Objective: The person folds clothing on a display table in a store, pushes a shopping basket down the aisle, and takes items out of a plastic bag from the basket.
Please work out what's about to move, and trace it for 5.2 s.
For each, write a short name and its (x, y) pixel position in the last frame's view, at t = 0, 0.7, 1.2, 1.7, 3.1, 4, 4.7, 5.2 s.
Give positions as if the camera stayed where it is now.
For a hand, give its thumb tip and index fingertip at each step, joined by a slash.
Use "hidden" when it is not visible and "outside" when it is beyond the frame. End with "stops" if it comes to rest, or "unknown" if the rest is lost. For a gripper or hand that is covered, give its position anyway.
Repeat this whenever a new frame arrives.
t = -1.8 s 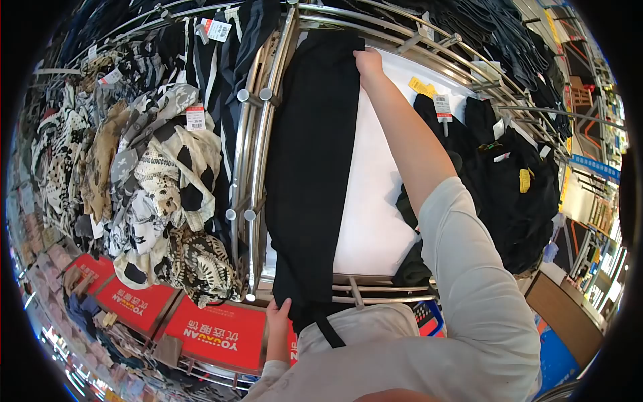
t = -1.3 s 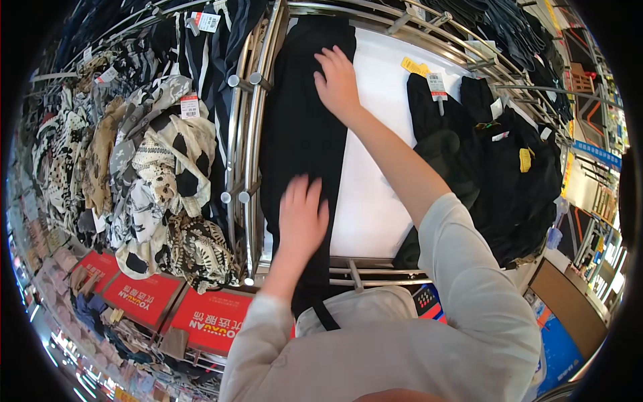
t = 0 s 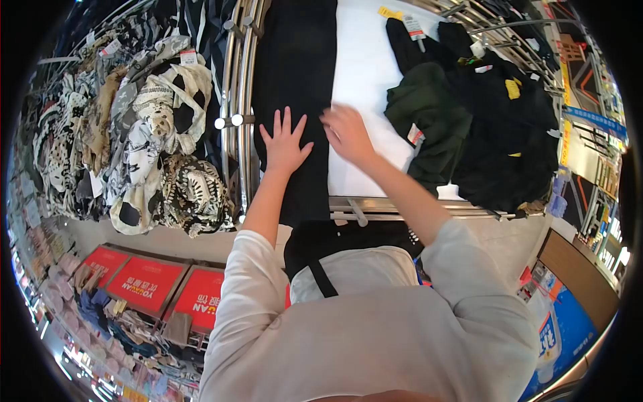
black garment with yellow tag: (514, 116) (514, 116) (514, 116) (523, 109) (465, 175) (345, 302) (349, 246) (315, 251)
left hand: (308, 142)/(304, 116) (301, 221)/(291, 202) (329, 221)/(324, 207) (428, 212)/(429, 196) (504, 299)/(502, 224) (316, 390)/(351, 368) (320, 301)/(323, 271) (299, 337)/(303, 319)
right hand: (330, 128)/(325, 118) (387, 228)/(388, 221) (447, 195)/(448, 187) (541, 133)/(554, 144) (494, 241)/(488, 240) (378, 359)/(349, 339) (406, 318)/(420, 280) (347, 323)/(335, 302)

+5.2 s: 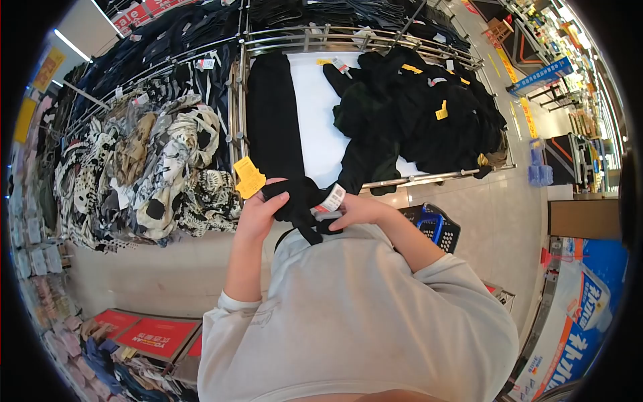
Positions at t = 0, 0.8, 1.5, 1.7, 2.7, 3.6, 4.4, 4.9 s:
black garment with yellow tag: (301, 204) (314, 184) (321, 182) (321, 183) (362, 187) (373, 139) (377, 123) (377, 123)
black shopping basket with blue handle: (432, 226) (432, 226) (432, 226) (432, 226) (432, 226) (432, 226) (432, 226) (459, 237)
left hand: (284, 195)/(285, 181) (291, 190)/(286, 176) (293, 189)/(289, 197) (293, 184)/(291, 196) (332, 170)/(343, 165) (371, 144)/(368, 137) (437, 181)/(433, 177) (460, 207)/(457, 205)
right hand: (330, 226)/(317, 210) (317, 177)/(308, 160) (320, 174)/(319, 167) (312, 188)/(308, 175) (323, 204)/(316, 184) (423, 132)/(412, 129) (433, 212)/(444, 196) (433, 231)/(431, 233)

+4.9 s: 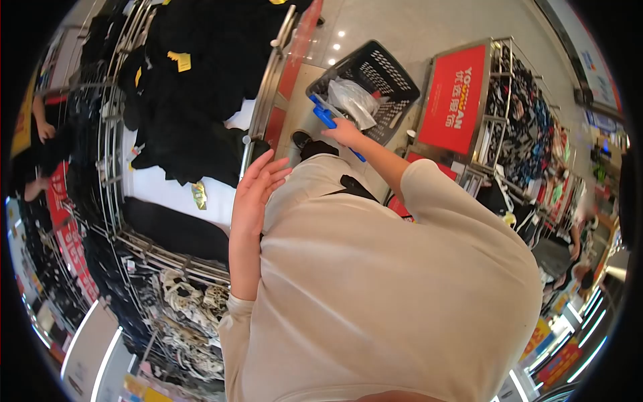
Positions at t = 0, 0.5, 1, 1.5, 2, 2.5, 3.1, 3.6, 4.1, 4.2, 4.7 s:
black shopping basket with blue handle: (364, 92) (344, 138) (343, 177) (348, 203) (348, 243) (312, 296) (299, 341) (301, 350) (289, 348) (287, 347) (286, 354)
left hand: (266, 171)/(271, 153) (290, 224)/(295, 208) (324, 230)/(332, 215) (352, 262)/(348, 259) (351, 285)/(347, 282) (340, 319)/(337, 314) (334, 344)/(333, 341) (320, 342)/(321, 339) (312, 341)/(313, 339) (312, 340)/(313, 338) (301, 347)/(303, 345)
right hand: (327, 135)/(331, 132) (322, 195)/(326, 187) (332, 222)/(335, 207) (362, 260)/(363, 254) (358, 284)/(361, 277) (346, 314)/(347, 305) (333, 340)/(331, 334) (314, 337)/(313, 333) (307, 341)/(305, 338) (307, 341)/(305, 339) (299, 349)/(296, 344)

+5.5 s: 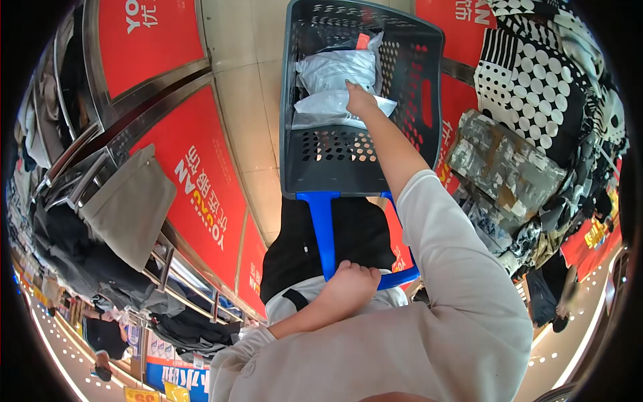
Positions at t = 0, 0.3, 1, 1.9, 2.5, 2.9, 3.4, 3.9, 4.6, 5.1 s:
black shopping basket with blue handle: (357, 106) (382, 62) stops
white translucent plastic bag: (340, 85) (339, 91) (368, 182) (594, 289) (551, 226) (459, 311) (463, 317) (461, 330) (457, 361) (405, 374)
left hand: (366, 288)/(363, 280) (375, 245)/(371, 231) (364, 207)/(351, 139) (507, 381)/(536, 346) (253, 334)/(358, 307) outside outside outside unknown
right hand: (354, 102)/(348, 84) (348, 126)/(352, 120) (472, 323)/(469, 315) unknown

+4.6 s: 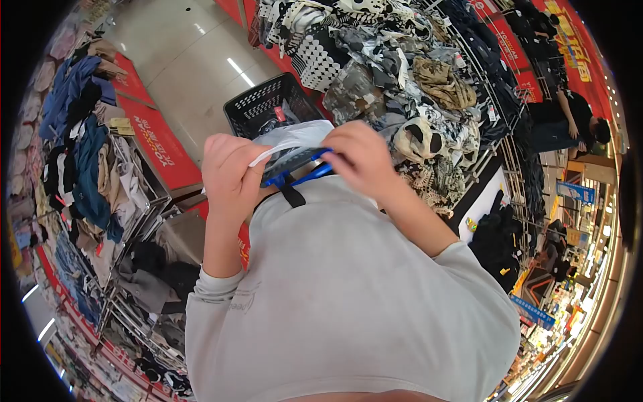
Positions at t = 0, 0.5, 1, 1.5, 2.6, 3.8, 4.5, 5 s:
white translucent plastic bag: (293, 139) (303, 149) (343, 144) (396, 143) (441, 216) (448, 283) (438, 221) (464, 248)
dark brown garment: hidden (274, 174) hidden hidden hidden (390, 235) (451, 281) (444, 248)
left hand: (270, 156)/(266, 152) (280, 138)/(278, 136) (350, 164)/(348, 162) (338, 144)/(348, 146) (428, 246)/(431, 245) (443, 246)/(448, 240) (439, 190)/(425, 196) (465, 273)/(480, 249)
right hand: (328, 156)/(329, 146) (336, 152)/(340, 151) (357, 176)/(378, 168) (421, 126)/(425, 127) (426, 192)/(435, 169) (456, 280)/(465, 260) (482, 332)/(494, 319) (489, 284)/(489, 268)

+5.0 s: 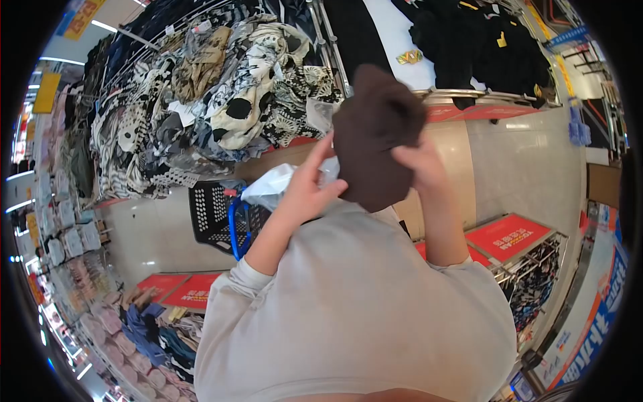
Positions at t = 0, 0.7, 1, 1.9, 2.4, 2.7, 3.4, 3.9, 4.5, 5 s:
white translucent plastic bag: (281, 184) (312, 175) (332, 157) (304, 203) (247, 219) (190, 213) (197, 231) (223, 216) (227, 209) (227, 209)
dark brown garment: (377, 136) (369, 122) (429, 46) (415, 51) (415, 51) hidden hidden hidden hidden hidden
left hand: (345, 182)/(328, 134) (342, 154)/(340, 129) (326, 158)/(327, 138) (258, 197)/(258, 187) (192, 248)/(190, 240) (172, 274)/(168, 267) (205, 267)/(199, 265) (230, 232)/(231, 228) (251, 225)/(250, 223) (256, 230)/(259, 228)
right hand: (395, 148)/(381, 121) (385, 77)/(387, 65) (454, 18)/(462, 13) (295, 189)/(284, 183) (244, 232)/(242, 225) (173, 213)/(172, 200) (187, 228)/(185, 230) (214, 215)/(213, 215) (238, 212)/(237, 213) (253, 191)/(253, 190)

